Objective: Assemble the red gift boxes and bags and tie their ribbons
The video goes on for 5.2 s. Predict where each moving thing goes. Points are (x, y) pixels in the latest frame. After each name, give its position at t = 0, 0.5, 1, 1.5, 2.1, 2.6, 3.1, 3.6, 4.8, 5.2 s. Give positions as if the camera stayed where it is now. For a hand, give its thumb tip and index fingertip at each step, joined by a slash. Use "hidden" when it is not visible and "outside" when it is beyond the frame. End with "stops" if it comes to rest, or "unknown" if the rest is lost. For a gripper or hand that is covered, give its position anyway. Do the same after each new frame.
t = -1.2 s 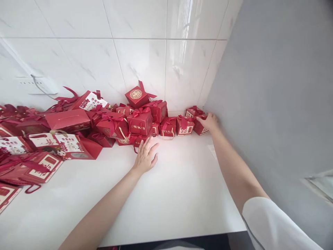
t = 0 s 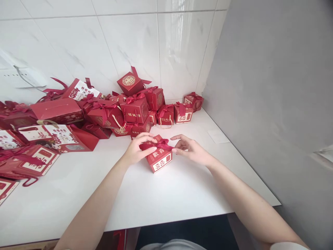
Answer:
red gift box with ribbon bow: (158, 154) (160, 155) (163, 155) (164, 155) (165, 155) (166, 156) (164, 157) (165, 159) (167, 165) (166, 166)
left hand: (155, 147)/(156, 142) (155, 148)/(157, 148) (163, 157)/(160, 150) (165, 158)/(159, 147) (156, 146)/(150, 153) (154, 159)/(153, 153) (154, 147)/(151, 149) (163, 156)/(165, 156) (151, 149)/(153, 138) (148, 151)/(159, 144)
right hand: (173, 149)/(172, 141) (164, 180)/(160, 184) (175, 142)/(176, 144) (173, 145)/(173, 153) (175, 144)/(175, 152) (175, 143)/(179, 152) (173, 146)/(177, 155) (174, 144)/(174, 156) (180, 141)/(177, 139) (175, 150)/(173, 150)

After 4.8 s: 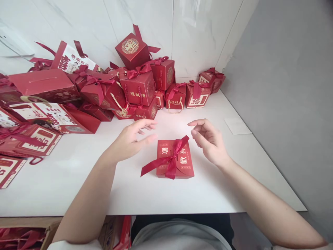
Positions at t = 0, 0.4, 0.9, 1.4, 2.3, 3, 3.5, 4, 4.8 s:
red gift box with ribbon bow: (175, 158) (173, 159) (176, 158) (171, 155) (177, 169) (172, 148) (171, 144) (176, 139) (174, 130)
left hand: (155, 138)/(158, 124) (152, 140)/(166, 133) (168, 159)/(182, 139) (165, 151)/(165, 145) (159, 173)/(146, 176) (163, 135)/(150, 150) (164, 163)/(155, 167) (170, 140)/(168, 149) (169, 135)/(164, 143)
right hand: (193, 130)/(189, 128) (185, 141)/(182, 141) (210, 120)/(210, 122) (235, 107)/(230, 110) (179, 144)/(178, 146) (186, 121)/(193, 139) (188, 148)/(191, 144) (187, 163)/(187, 160) (184, 135)/(177, 144)

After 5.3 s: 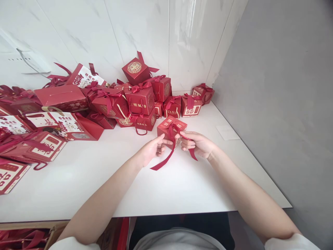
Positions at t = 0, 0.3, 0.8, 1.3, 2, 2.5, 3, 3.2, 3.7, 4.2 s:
red gift box with ribbon bow: (172, 131) (172, 133) (175, 132) (177, 144) (177, 153) (175, 158) (170, 159) (169, 162) (171, 157) (172, 156)
left hand: (165, 134)/(172, 145) (169, 137)/(172, 146) (168, 135)/(171, 144) (166, 137)/(166, 145) (161, 148)/(156, 155) (158, 153)/(151, 159) (159, 152)/(159, 155) (167, 150)/(165, 156) (168, 144)/(168, 148) (167, 142)/(169, 142)
right hand: (181, 132)/(176, 137) (179, 135)/(178, 141) (179, 137)/(178, 143) (190, 145)/(191, 150) (199, 151)/(200, 156) (193, 154)/(195, 156) (187, 153)/(189, 157) (185, 154)/(188, 158) (186, 142)/(184, 148) (178, 141)/(172, 142)

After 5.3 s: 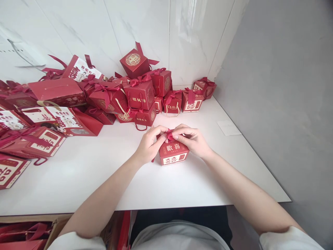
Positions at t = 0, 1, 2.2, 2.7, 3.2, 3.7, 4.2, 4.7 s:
left hand: (168, 135)/(170, 135) (172, 142)/(173, 133) (169, 140)/(169, 137) (165, 140)/(172, 140) (164, 141)/(169, 141) (166, 140)/(162, 140) (163, 136)/(165, 140) (164, 134)/(162, 140)
right hand: (175, 137)/(171, 137) (171, 138)/(173, 137) (175, 141)/(171, 140) (174, 138)/(171, 138) (174, 138)/(172, 139) (173, 140)/(172, 141) (172, 141)/(173, 142) (173, 140)/(175, 142)

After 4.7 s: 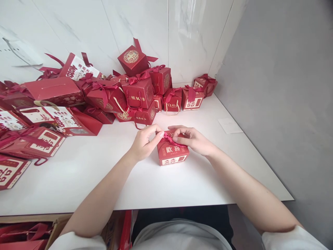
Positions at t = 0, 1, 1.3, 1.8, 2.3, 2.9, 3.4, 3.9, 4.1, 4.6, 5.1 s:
left hand: (163, 133)/(162, 139) (162, 140)/(155, 146) (165, 144)/(160, 148) (165, 138)/(161, 144) (166, 139)/(162, 144) (169, 141)/(161, 146) (169, 140)/(174, 139) (170, 141)/(171, 142) (169, 138)/(171, 140) (172, 141)/(170, 141) (174, 142)/(171, 142)
right hand: (173, 139)/(175, 141) (181, 136)/(185, 139) (182, 131)/(186, 142) (182, 133)/(181, 139) (177, 133)/(179, 134) (176, 137)/(171, 138) (176, 133)/(174, 138) (175, 144)/(174, 143) (181, 151)/(178, 153) (181, 153)/(178, 158) (180, 129)/(177, 136)

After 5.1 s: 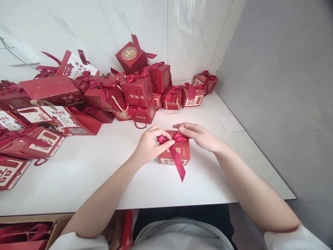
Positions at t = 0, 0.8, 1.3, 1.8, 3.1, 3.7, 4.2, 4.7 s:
red gift box with ribbon bow: (174, 149) (174, 147) (173, 147) (170, 146) (169, 155) (168, 155) (166, 155) (169, 152)
left hand: (173, 141)/(171, 141) (167, 139)/(158, 146) (166, 137)/(153, 143) (164, 136)/(151, 143) (165, 146)/(148, 151) (163, 148)/(147, 155) (159, 140)/(149, 154) (161, 140)/(148, 151)
right hand: (180, 128)/(177, 135) (179, 130)/(183, 137) (180, 129)/(178, 135) (182, 128)/(176, 131) (176, 141)/(185, 149) (176, 141)/(183, 150) (178, 142)/(184, 150) (178, 133)/(179, 143)

